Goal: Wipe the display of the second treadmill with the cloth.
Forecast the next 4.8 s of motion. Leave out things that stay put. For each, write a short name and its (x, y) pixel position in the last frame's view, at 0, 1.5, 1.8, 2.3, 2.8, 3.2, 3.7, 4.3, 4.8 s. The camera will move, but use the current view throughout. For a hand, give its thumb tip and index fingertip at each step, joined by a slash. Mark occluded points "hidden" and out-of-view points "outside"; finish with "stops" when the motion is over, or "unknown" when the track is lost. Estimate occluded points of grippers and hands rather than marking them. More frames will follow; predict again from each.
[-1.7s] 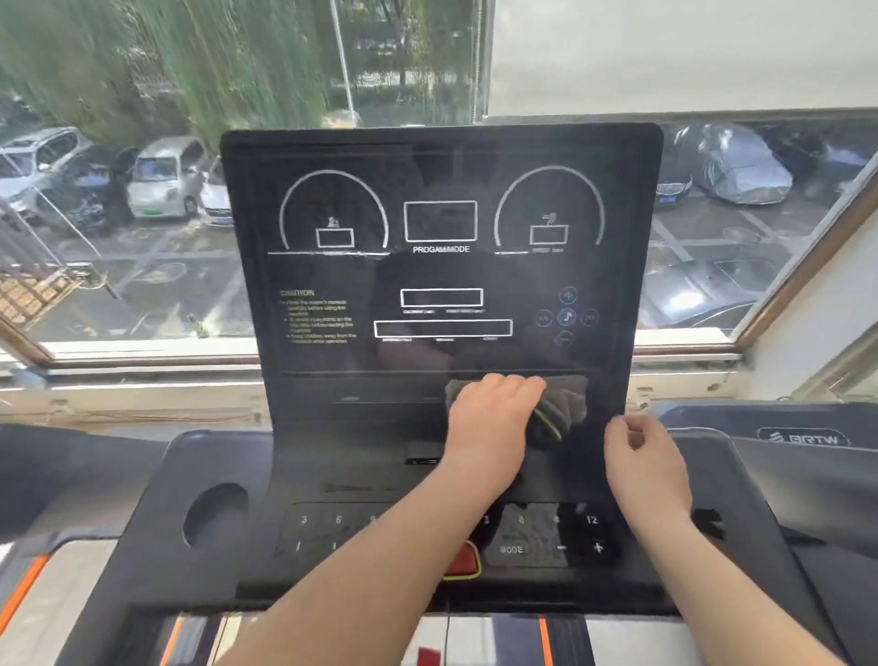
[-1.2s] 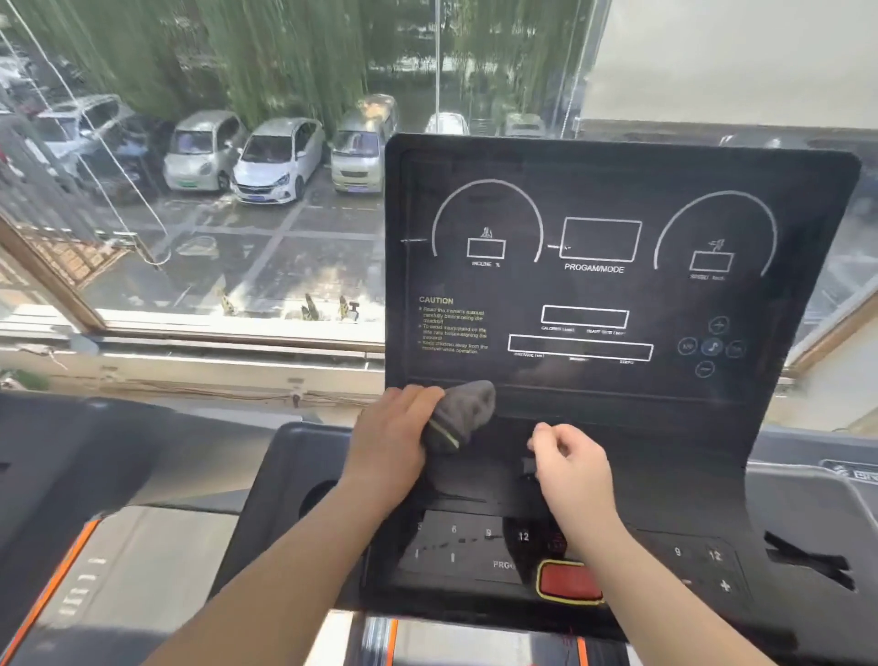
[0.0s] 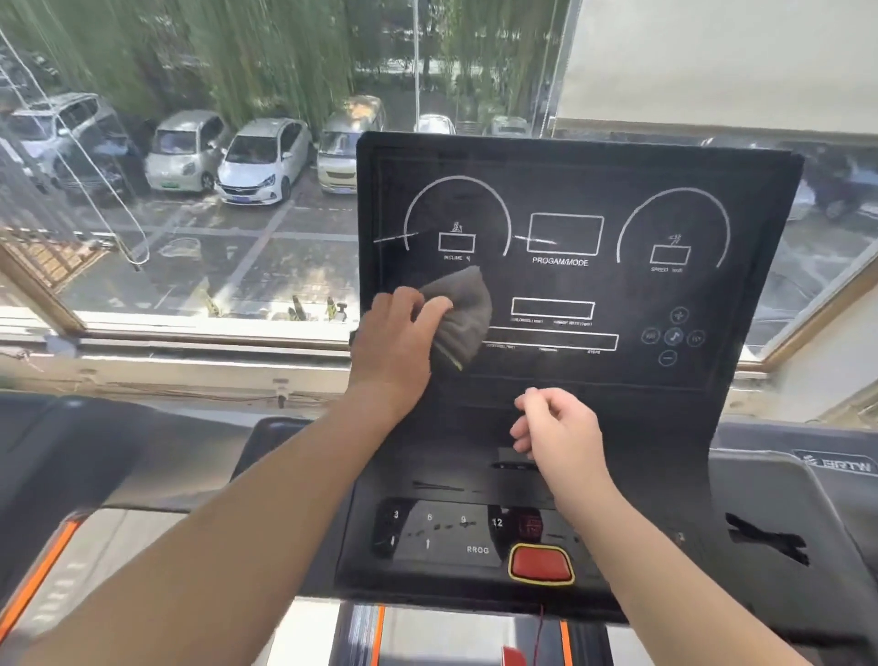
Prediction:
dark gray cloth with green trim: (442, 319) (457, 502) (416, 482) (403, 545) (389, 479) (399, 558) (380, 526) (530, 530) (653, 536)
left hand: (412, 345)/(434, 305) (451, 512)/(484, 468) (399, 500)/(431, 452) (366, 513)/(379, 481) (331, 525)/(340, 504) (327, 524)/(339, 509) (316, 520)/(331, 496) (474, 521)/(490, 514) (556, 543)/(573, 543)
right hand: (533, 392)/(514, 410) (547, 471)/(526, 482) (547, 474)/(527, 485) (389, 572)/(421, 536) (371, 520)/(389, 465) (437, 615)/(410, 558) (416, 592)/(397, 531) (580, 576)/(543, 515) (684, 606)/(662, 550)

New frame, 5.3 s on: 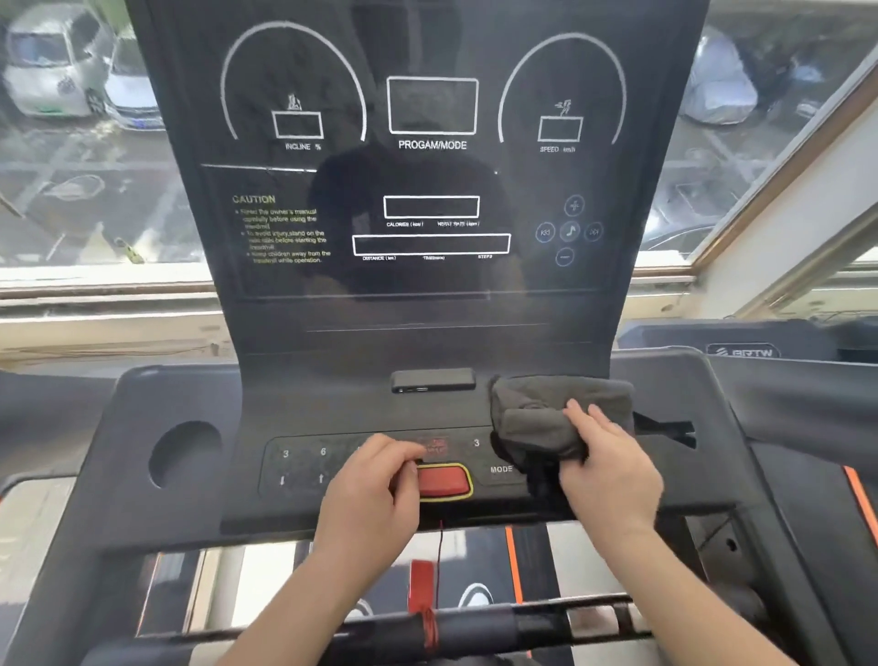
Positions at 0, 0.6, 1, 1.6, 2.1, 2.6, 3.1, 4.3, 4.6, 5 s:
dark gray cloth with green trim: (556, 419) (533, 400) (545, 409) (378, 461) (212, 507) (238, 477) (282, 433) (277, 460) (281, 437) (370, 467)
left hand: (407, 466)/(424, 458) (396, 449)/(413, 437) (395, 442)/(410, 431) (275, 476)/(294, 460) (145, 490)/(160, 466) (219, 442)/(250, 435) (237, 432)/(231, 428) (194, 464)/(195, 478) (193, 463)/(199, 478) (278, 433)/(285, 437)
right hand: (577, 467)/(567, 409) (547, 448)/(527, 385) (560, 432)/(546, 384) (397, 510)/(391, 459) (243, 531)/(227, 492) (238, 442)/(231, 437) (306, 383)/(338, 358) (276, 528)/(254, 501) (249, 507)/(255, 469) (335, 514)/(357, 483)

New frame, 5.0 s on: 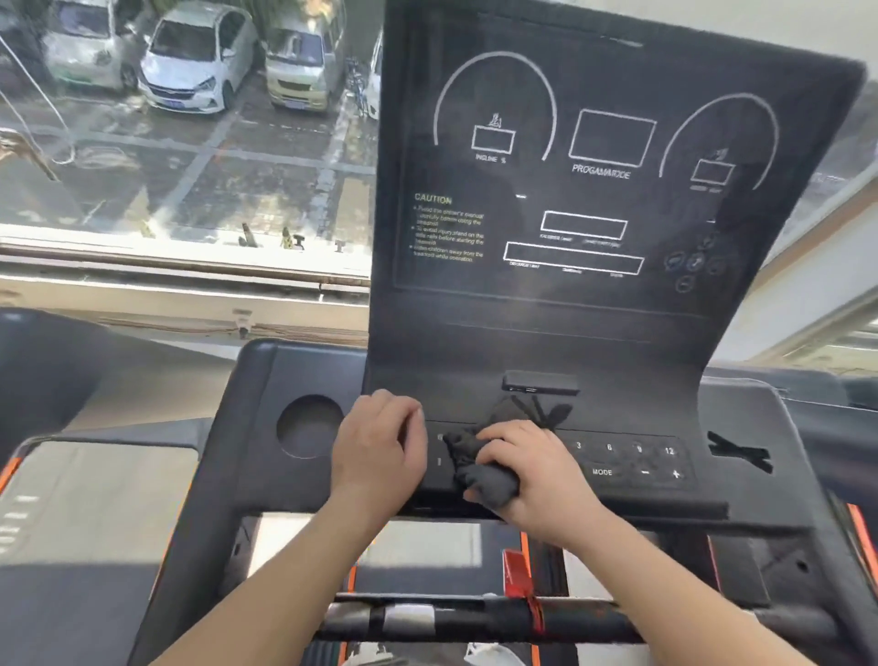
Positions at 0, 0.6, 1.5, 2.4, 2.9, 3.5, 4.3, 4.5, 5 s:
dark gray cloth with green trim: (497, 456) (693, 436) (668, 375) (391, 396) (502, 459) (649, 448) (604, 303) (523, 324) (676, 335)
left hand: (412, 414)/(416, 419) (598, 438)/(610, 428) (549, 423)/(565, 407) (317, 417)/(329, 398) (439, 432)/(448, 425) (535, 442)/(547, 437) (511, 402)/(527, 389) (485, 388)/(501, 374) (545, 367)/(555, 341)
right hand: (464, 495)/(482, 470) (656, 446)/(681, 438) (660, 411)/(651, 384) (384, 439)/(364, 408) (513, 494)/(478, 466) (653, 476)/(633, 442) (585, 336)/(586, 302) (523, 363)/(507, 330) (654, 356)/(658, 336)

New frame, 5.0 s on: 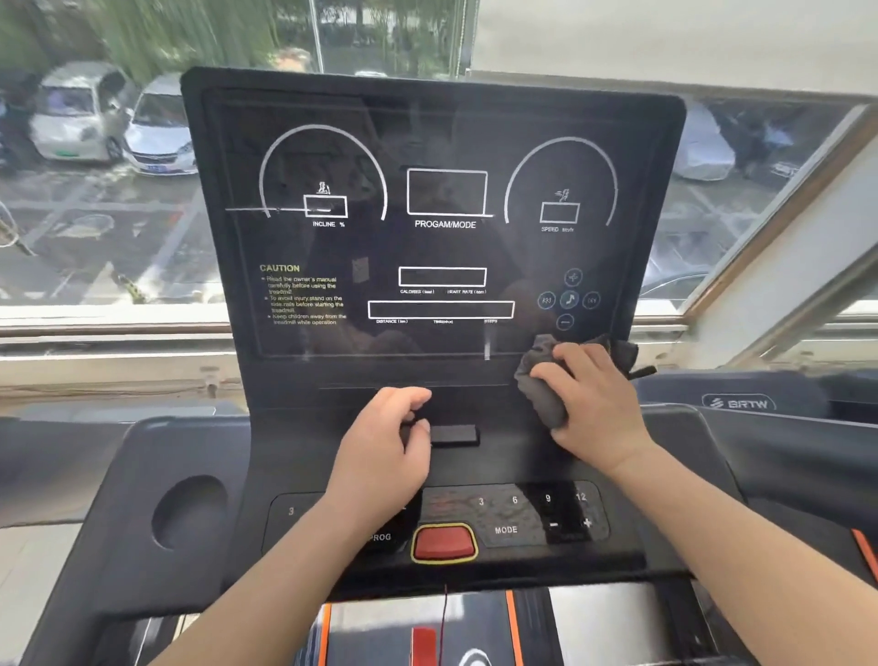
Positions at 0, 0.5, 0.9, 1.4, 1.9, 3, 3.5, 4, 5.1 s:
dark gray cloth with green trim: (565, 373) (359, 380) (267, 313) (293, 340) (274, 219) (306, 135) (309, 258) (332, 239) (463, 171)
left hand: (421, 425)/(431, 397) (265, 454)/(271, 423) (183, 408)/(191, 374) (193, 249)/(207, 237) (211, 207)/(246, 210) (197, 197)/(238, 208) (202, 196)/(242, 211) (241, 219)/(197, 165) (300, 104)/(300, 37)
right hand: (548, 397)/(547, 376) (356, 433)/(341, 392) (268, 319)/(249, 313) (298, 341)/(282, 344) (286, 267)/(249, 210) (299, 199)/(273, 129) (321, 271)/(291, 251) (357, 257)/(311, 244) (483, 196)/(441, 166)

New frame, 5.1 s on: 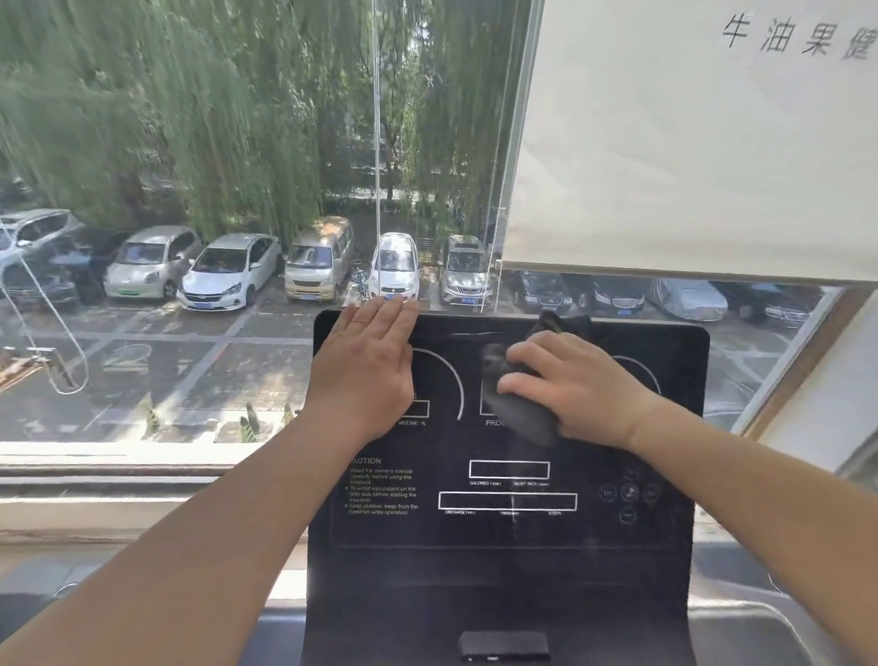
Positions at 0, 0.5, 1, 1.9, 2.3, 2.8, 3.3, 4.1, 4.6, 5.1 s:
dark gray cloth with green trim: (528, 382) (621, 440) (646, 443) (495, 526) (547, 550) (407, 580) (631, 583) (694, 488) (687, 473) (636, 440)
left hand: (405, 339)/(408, 292) (519, 354)/(521, 296) (512, 361)/(514, 305) (429, 488)/(448, 455) (416, 579)/(433, 558) (353, 608)/(370, 582) (527, 595)/(545, 576) (764, 565)/(714, 500) (651, 443)/(660, 421) (703, 505)/(644, 424)
right hand: (545, 401)/(510, 378) (617, 458)/(600, 436) (622, 470)/(626, 430) (491, 557)/(477, 520) (549, 591)/(530, 565) (410, 633)/(381, 592) (628, 612)/(610, 588) (672, 495)/(657, 455) (693, 449)/(722, 438) (723, 370)/(718, 370)

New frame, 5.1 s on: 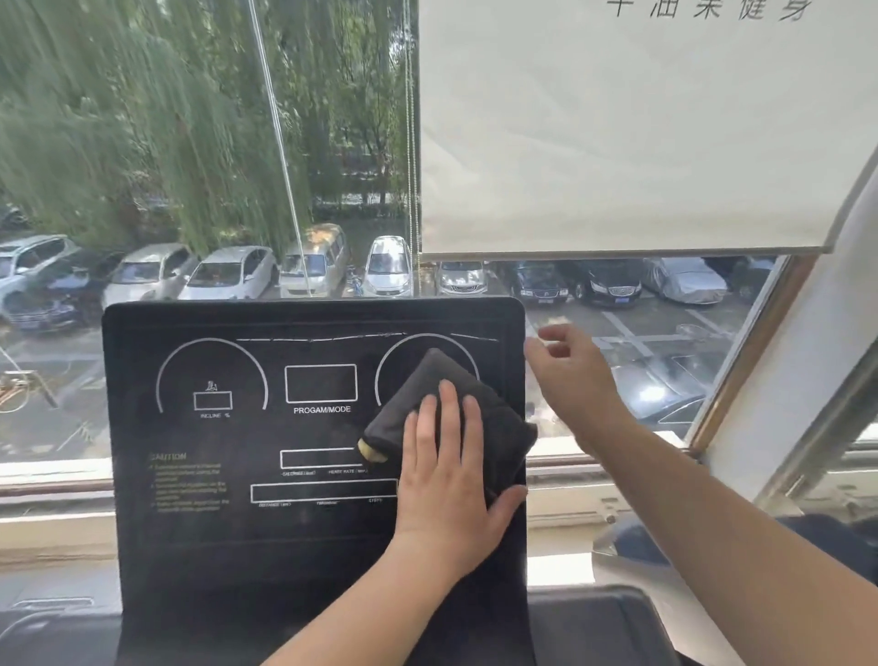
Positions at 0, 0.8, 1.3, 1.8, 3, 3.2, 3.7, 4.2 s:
dark gray cloth with green trim: (450, 419) (482, 506) (407, 563) (367, 565) outside (486, 610) (434, 565) (208, 574)
left hand: (514, 481)/(459, 401) (455, 530)/(489, 519) (400, 601)/(428, 570) (378, 603)/(385, 562) outside (484, 616)/(487, 592) (421, 594)/(445, 566) (190, 615)/(218, 567)
right hand: (528, 340)/(530, 340) (550, 497)/(519, 519) (535, 509)/(518, 517) (526, 513)/(523, 511) (544, 603)/(536, 643) (550, 583)/(526, 624) (506, 567)/(504, 605) (287, 564)/(292, 609)

